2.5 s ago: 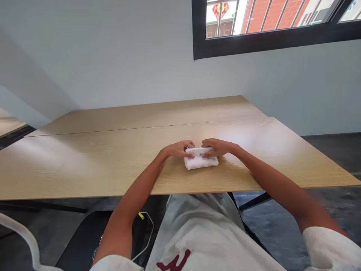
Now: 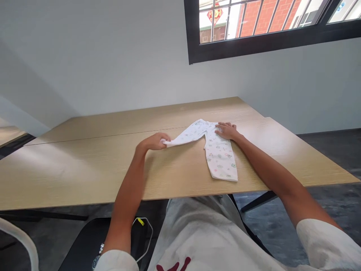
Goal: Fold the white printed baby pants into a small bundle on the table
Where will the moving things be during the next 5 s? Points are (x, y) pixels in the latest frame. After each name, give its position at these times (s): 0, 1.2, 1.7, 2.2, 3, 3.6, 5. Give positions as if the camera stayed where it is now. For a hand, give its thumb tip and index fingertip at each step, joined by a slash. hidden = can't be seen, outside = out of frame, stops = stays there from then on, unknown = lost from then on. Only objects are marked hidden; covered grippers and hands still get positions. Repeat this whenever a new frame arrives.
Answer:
white printed baby pants: (210, 140) (196, 153) (195, 139) (197, 140) (196, 143) (195, 142) (197, 146)
left hand: (165, 148)/(170, 147) (162, 176)/(173, 167) (165, 133)/(163, 134) (168, 142)/(169, 136) (167, 146)/(171, 137) (186, 148)/(189, 141) (188, 154)/(189, 142)
right hand: (215, 131)/(215, 127) (230, 165)/(222, 154) (225, 127)/(227, 134) (224, 126)/(226, 131) (221, 139)/(221, 133) (204, 153)/(200, 150) (206, 156)/(208, 156)

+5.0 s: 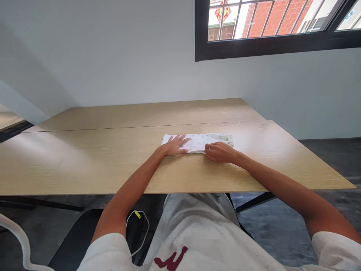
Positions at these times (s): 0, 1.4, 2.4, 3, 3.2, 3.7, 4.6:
white printed baby pants: (198, 143) (199, 147) (196, 134) stops
left hand: (189, 150)/(190, 139) (200, 150)/(201, 137) (192, 134)/(187, 126) (185, 131)/(180, 124) (184, 132)/(181, 125) unknown
right hand: (207, 153)/(208, 154) (193, 146)/(192, 136) (199, 131)/(198, 126) (212, 123)/(208, 122) (211, 124)/(207, 123) (193, 119)/(189, 120) unknown

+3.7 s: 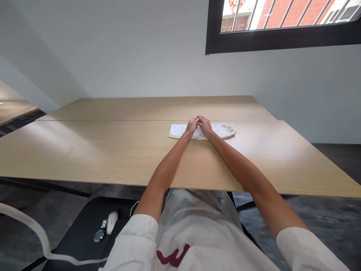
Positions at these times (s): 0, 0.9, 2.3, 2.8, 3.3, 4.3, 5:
white printed baby pants: (201, 132) (201, 131) (213, 131) (204, 132) (196, 131) (192, 134) (193, 134)

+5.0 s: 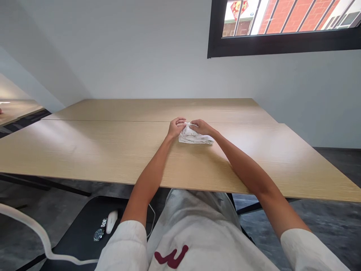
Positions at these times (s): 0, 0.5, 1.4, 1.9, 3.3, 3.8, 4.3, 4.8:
white printed baby pants: (193, 135) (193, 135) (194, 133) (194, 136) (195, 138) (196, 136) (205, 139) (205, 135)
left hand: (186, 125)/(186, 122) (189, 124)/(185, 123) (186, 130)/(180, 133) (183, 134)/(182, 128) (189, 132)/(194, 130) (199, 140)/(196, 132) (201, 149)/(205, 145) (195, 141)/(200, 142)
right hand: (190, 126)/(193, 129) (191, 126)/(190, 123) (197, 121)/(196, 122) (197, 130)/(198, 130) (194, 130)/(196, 130) (198, 133)/(198, 126) (209, 153)/(209, 148) (212, 151)/(208, 143)

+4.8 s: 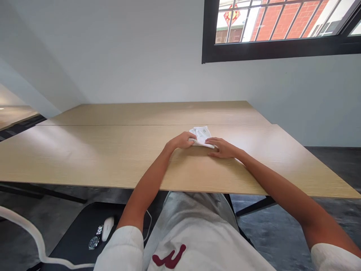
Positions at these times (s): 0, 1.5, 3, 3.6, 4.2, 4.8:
white printed baby pants: (201, 137) (204, 147) (203, 148) (204, 153) stops
left hand: (192, 143)/(196, 144) (203, 146)/(202, 141) (192, 138)/(195, 139) (197, 147)/(201, 146) (195, 145)/(201, 145) (201, 154)/(201, 148)
right hand: (208, 153)/(204, 145) (211, 143)/(210, 141) (214, 137)/(210, 142) (212, 144)/(212, 147) (210, 147)/(211, 147) (210, 152)/(213, 149)

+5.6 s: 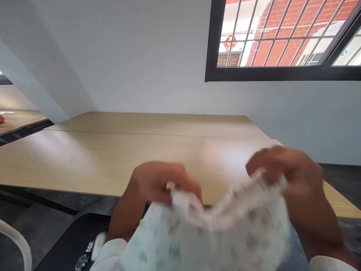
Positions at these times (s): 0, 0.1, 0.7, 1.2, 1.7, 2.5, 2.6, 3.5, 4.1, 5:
white printed baby pants: (212, 230) (205, 194) (202, 170) (208, 159) (203, 160) (196, 156) (196, 157) (196, 160) (196, 160) (199, 160)
right hand: (269, 194)/(266, 186) (249, 155)/(247, 154) (207, 155)/(202, 150) (216, 149)/(214, 144) (214, 149)/(218, 146) (212, 153)/(211, 147) (212, 157)/(211, 145) (213, 170)/(214, 151) (216, 172)/(215, 150) (230, 159)/(229, 141)

